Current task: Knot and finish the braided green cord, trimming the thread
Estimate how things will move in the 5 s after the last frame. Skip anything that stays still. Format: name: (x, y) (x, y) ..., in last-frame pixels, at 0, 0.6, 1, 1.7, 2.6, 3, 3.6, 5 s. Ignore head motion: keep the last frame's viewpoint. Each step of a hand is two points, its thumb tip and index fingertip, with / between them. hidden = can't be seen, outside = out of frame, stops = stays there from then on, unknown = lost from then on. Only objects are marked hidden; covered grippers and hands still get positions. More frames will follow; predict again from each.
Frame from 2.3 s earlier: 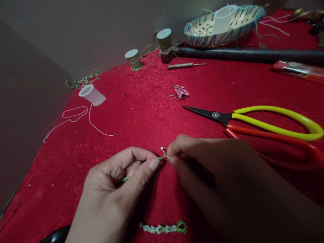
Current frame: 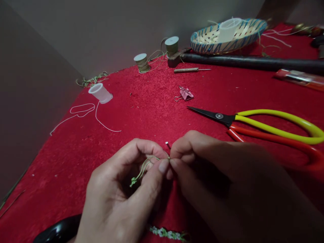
braided green and white cord: (167, 159) (165, 161) (166, 159) (167, 164) (166, 165) (168, 175) (164, 176) (169, 178)
left hand: (182, 161)/(169, 163) (170, 157)/(169, 165) (170, 157)/(168, 166) (180, 165)/(165, 167) (184, 165)/(169, 171) (179, 164)/(172, 174) (169, 159)/(167, 173) (181, 170)/(165, 179)
right hand: (162, 156)/(158, 166) (177, 161)/(170, 177) (176, 161)/(167, 168) (182, 169)/(176, 191) (154, 161)/(148, 165) (179, 169)/(180, 187) (161, 155)/(155, 160) (181, 152)/(174, 172)

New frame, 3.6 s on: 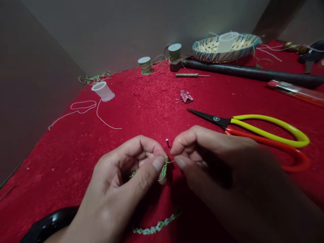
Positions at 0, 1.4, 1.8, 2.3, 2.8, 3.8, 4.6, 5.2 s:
braided green and white cord: (164, 170) (168, 172) (168, 173) (167, 173) (165, 174) (169, 175) (167, 172) (166, 172)
left hand: (169, 154)/(166, 168) (180, 165)/(164, 174) (184, 168)/(169, 176) (179, 164)/(165, 172) (173, 162)/(160, 175) (181, 147)/(168, 148) (184, 161)/(171, 168) (178, 161)/(166, 169)
right hand: (161, 150)/(155, 156) (181, 149)/(173, 167) unknown

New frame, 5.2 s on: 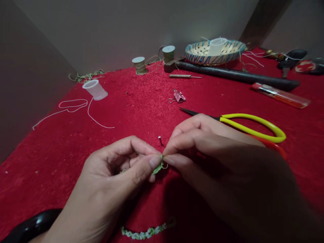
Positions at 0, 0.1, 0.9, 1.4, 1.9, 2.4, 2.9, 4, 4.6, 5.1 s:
left hand: (170, 157)/(159, 166) (168, 156)/(159, 164) (168, 154)/(159, 167) (175, 165)/(158, 175) (170, 158)/(152, 173) (173, 166)/(155, 173) (177, 171)/(155, 179) (165, 157)/(157, 172) (165, 157)/(161, 169) (170, 161)/(159, 170)
right hand: (172, 152)/(165, 165) (170, 151)/(163, 164) (176, 152)/(165, 164) (183, 156)/(172, 180) (175, 144)/(163, 146) (172, 162)/(166, 172) (173, 162)/(164, 167) unknown

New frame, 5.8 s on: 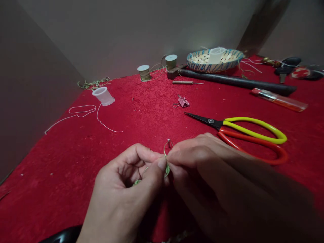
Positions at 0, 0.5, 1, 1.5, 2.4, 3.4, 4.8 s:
braided green and white cord: (167, 169) (171, 173) (171, 174) (173, 175) (171, 172) (184, 186) (190, 182)
left hand: (181, 168)/(162, 174) (184, 170)/(163, 178) (183, 151)/(170, 161) (179, 168)/(160, 182) (177, 144)/(165, 153) (192, 171)/(177, 188) (198, 179)/(179, 186)
right hand: (181, 167)/(172, 161) (180, 165)/(174, 177) (184, 152)/(172, 170) (169, 155)/(159, 161) (181, 159)/(172, 158) (205, 182)/(183, 159) (205, 181)/(210, 205)

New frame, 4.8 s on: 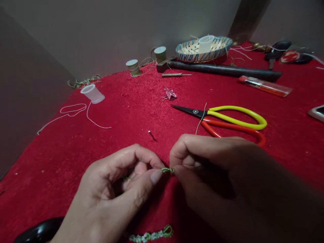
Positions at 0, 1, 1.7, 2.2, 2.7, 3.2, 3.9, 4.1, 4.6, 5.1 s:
braided green and white cord: (167, 170) (169, 170) (169, 171) (167, 169) (167, 163) (167, 166) (166, 163) (168, 161) (167, 172) (166, 169)
left hand: (171, 167)/(158, 175) (167, 167)/(158, 183) unknown
right hand: (180, 169)/(183, 190) (184, 170)/(184, 183) (179, 172)/(177, 190) (176, 174)/(178, 191) (174, 164)/(175, 182) (182, 174)/(185, 192) (164, 169)/(171, 182) (154, 160)/(156, 161) (166, 172)/(172, 187) (166, 169)/(178, 182)

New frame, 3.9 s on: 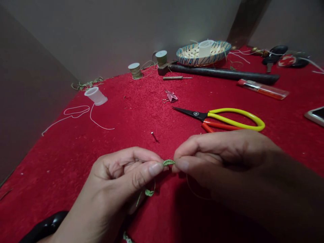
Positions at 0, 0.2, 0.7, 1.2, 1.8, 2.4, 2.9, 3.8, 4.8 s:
braided green and white cord: (169, 163) (170, 161) (169, 171) (169, 168) (170, 162) (168, 160) (135, 184) (151, 154) hidden
left hand: (165, 150)/(163, 164) (168, 160)/(163, 171) (174, 159)/(164, 175) (168, 159)/(161, 181) (165, 154)/(159, 174) (160, 151)/(168, 161) (156, 148)/(171, 143) (150, 148)/(154, 164) unknown
right hand: (166, 169)/(174, 180) (157, 159)/(159, 160) (168, 171)/(174, 185) (169, 168)/(180, 180) (158, 171)/(176, 175) (164, 162)/(178, 174) (159, 153)/(171, 178) (198, 104)/(209, 126) (178, 152)/(194, 161)

